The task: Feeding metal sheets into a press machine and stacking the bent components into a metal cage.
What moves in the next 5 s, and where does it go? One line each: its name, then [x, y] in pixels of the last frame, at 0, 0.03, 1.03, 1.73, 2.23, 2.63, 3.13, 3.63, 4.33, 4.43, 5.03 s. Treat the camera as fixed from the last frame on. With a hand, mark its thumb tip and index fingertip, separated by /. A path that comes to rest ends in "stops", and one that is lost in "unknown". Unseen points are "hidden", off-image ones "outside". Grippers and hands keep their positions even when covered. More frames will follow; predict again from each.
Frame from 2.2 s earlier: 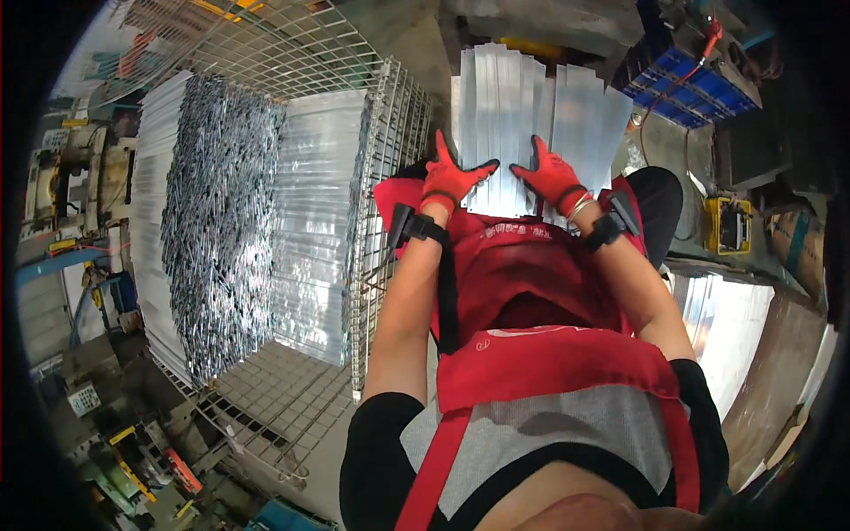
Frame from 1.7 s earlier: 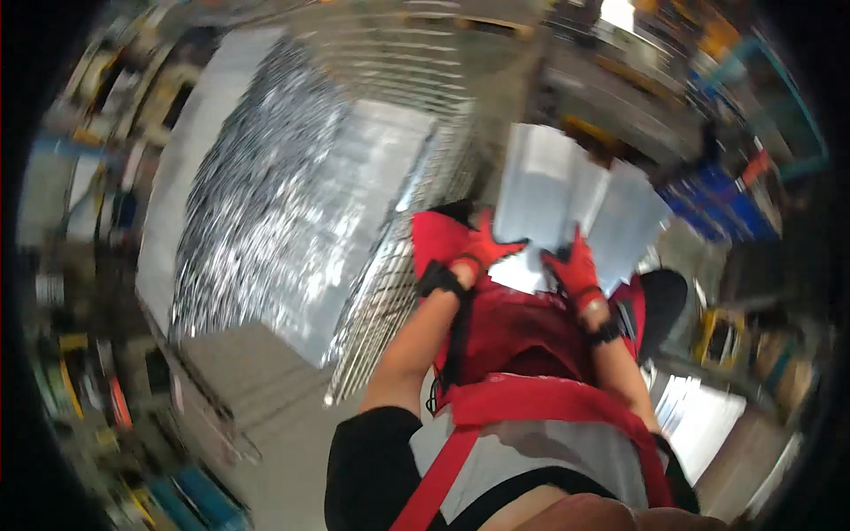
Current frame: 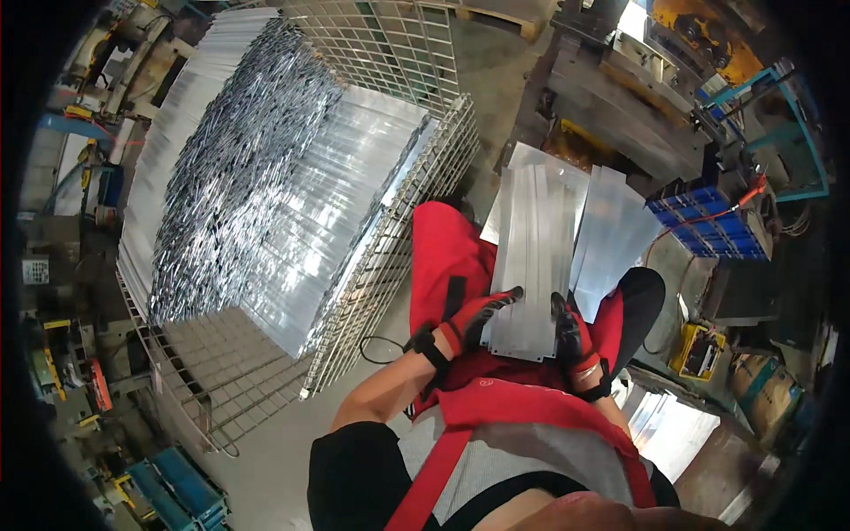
bundle of bent silver metal strips: [534, 259] [533, 258] [545, 264] [552, 262] [544, 268] [578, 252] [541, 357] [339, 428] [252, 360] [254, 342] [284, 310]
left hand: [509, 293]/[522, 296] [509, 294]/[521, 294] [506, 275]/[519, 270] [535, 295]/[532, 273] [530, 300]/[534, 287] [546, 301]/[539, 273] [538, 429]/[507, 384] [331, 475]/[335, 438] [265, 382]/[267, 375] [262, 364]/[265, 361] [280, 342]/[288, 330]
right hand: [564, 312]/[556, 292] [565, 312]/[557, 292] [563, 308]/[559, 292] [577, 310]/[577, 290] [566, 311]/[565, 290] [618, 332]/[599, 309] [599, 418]/[583, 392] [380, 470]/[385, 441] [256, 369]/[260, 353] [264, 343]/[267, 332] [307, 309]/[303, 294]

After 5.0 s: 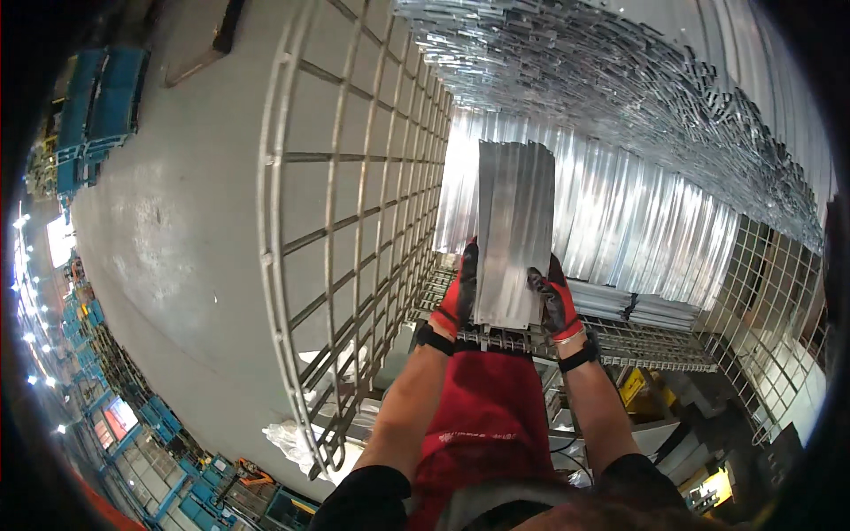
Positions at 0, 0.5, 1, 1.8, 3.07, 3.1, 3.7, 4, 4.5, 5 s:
bundle of bent silver metal strips: [513, 228] [518, 228] [520, 230] [530, 230] [555, 205] [553, 205] [565, 246] [553, 238] [521, 222] [498, 203]
left hand: [469, 257]/[480, 239] [475, 265]/[472, 252] [480, 264]/[481, 258] [494, 259]/[496, 256] [526, 263]/[513, 253] [523, 262]/[513, 251] [498, 276]/[520, 283] [500, 307]/[528, 301] [478, 287]/[501, 277] [458, 244]/[505, 242]
right hand: [538, 287]/[543, 251] [532, 268]/[521, 257] [547, 268]/[528, 265] [552, 271]/[543, 265] [551, 251]/[578, 230] [550, 252]/[584, 227] [574, 244]/[555, 213] [555, 239]/[533, 213] [523, 246]/[507, 233] [502, 177]/[480, 169]

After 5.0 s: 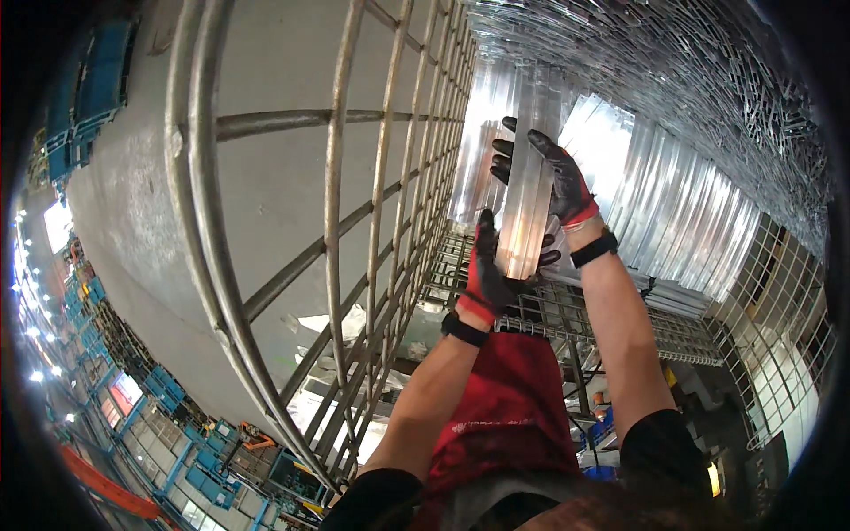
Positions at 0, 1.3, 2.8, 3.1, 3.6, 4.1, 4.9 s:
bundle of bent silver metal strips: [531, 173] [489, 144] [484, 139] [488, 140] [571, 176] [577, 174] [577, 188]
left hand: [483, 218]/[535, 217] [461, 214]/[466, 217] [462, 216]/[474, 217] [463, 210]/[480, 215] [539, 220]/[500, 181] [556, 237]/[530, 199] [580, 239]/[558, 215]
right hand: [538, 143]/[509, 131] [527, 220]/[540, 196] [477, 142]/[494, 122] [492, 149]/[501, 128] [598, 222]/[626, 207] [574, 221]/[593, 210] [603, 228]/[599, 210]

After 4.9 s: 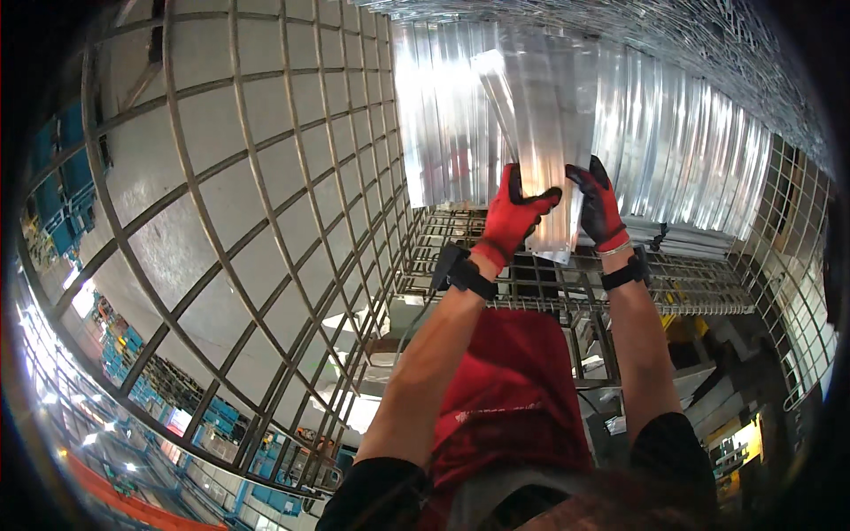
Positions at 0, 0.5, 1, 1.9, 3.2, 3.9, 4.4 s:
bundle of bent silver metal strips: [547, 139] [513, 176] [450, 189] [449, 196] [446, 119] [453, 126] [447, 122]
left hand: [558, 199]/[532, 175] [537, 257]/[532, 224] [463, 292]/[469, 269] [469, 287]/[473, 267] [459, 190]/[409, 172] [432, 199]/[455, 193] [436, 200]/[433, 201]
right hand: [587, 179]/[582, 158] [552, 216]/[557, 185] [570, 216]/[609, 201] [550, 216]/[542, 213] [581, 236]/[579, 215] [496, 145]/[503, 123] [485, 156]/[490, 124]

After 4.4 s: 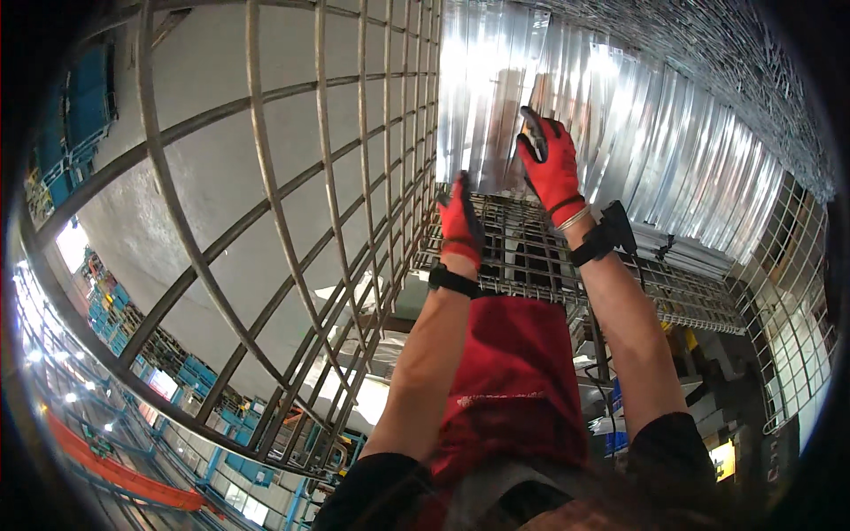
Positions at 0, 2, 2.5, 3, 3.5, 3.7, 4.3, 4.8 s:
left hand: [462, 179]/[455, 180] [445, 177]/[453, 169] [447, 183]/[453, 186] [468, 179]/[475, 174] [461, 190]/[469, 183] [442, 172]/[458, 185] [458, 178]/[460, 194] [463, 203]/[479, 204]
right hand: [519, 143]/[529, 112] [485, 162]/[474, 127] [500, 147]/[502, 106] [494, 144]/[513, 101] [478, 137]/[493, 97] [505, 109]/[527, 81] [507, 132]/[523, 104] [502, 132]/[508, 129]

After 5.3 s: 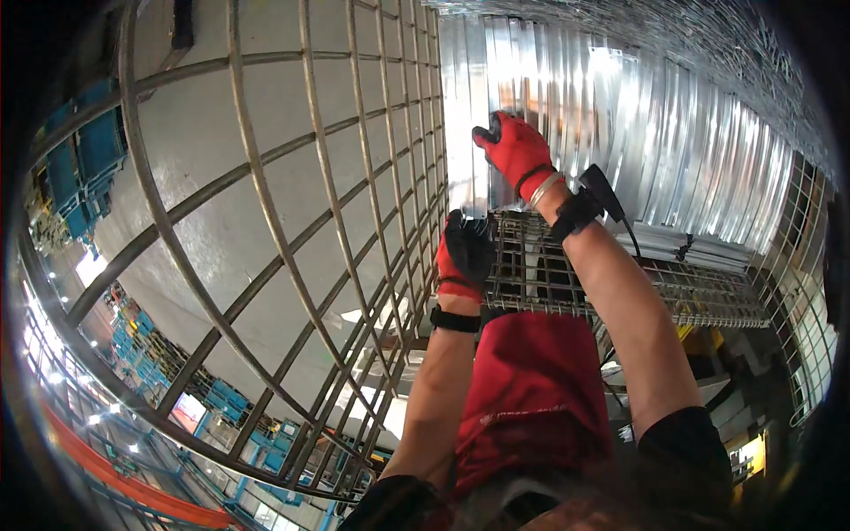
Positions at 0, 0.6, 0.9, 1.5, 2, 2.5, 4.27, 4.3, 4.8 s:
bundle of bent silver metal strips: [470, 122] [565, 136] [628, 151] [616, 143] [590, 154] [562, 135] [555, 132] [555, 133] [548, 129]
left hand: [455, 216]/[461, 218] [484, 213]/[500, 212] [598, 234]/[602, 242] [605, 221]/[607, 224] [589, 241]/[578, 244] [533, 222]/[537, 221] [543, 204]/[556, 200] [547, 204]/[559, 199] [533, 198]/[549, 207]
right hand: [483, 135]/[494, 114] [593, 191]/[606, 172] [631, 223]/[651, 204] [631, 208]/[651, 189] [614, 194]/[612, 160] [588, 151]/[600, 120] [567, 174]/[573, 151] [567, 174]/[571, 151] [550, 112]/[569, 81]

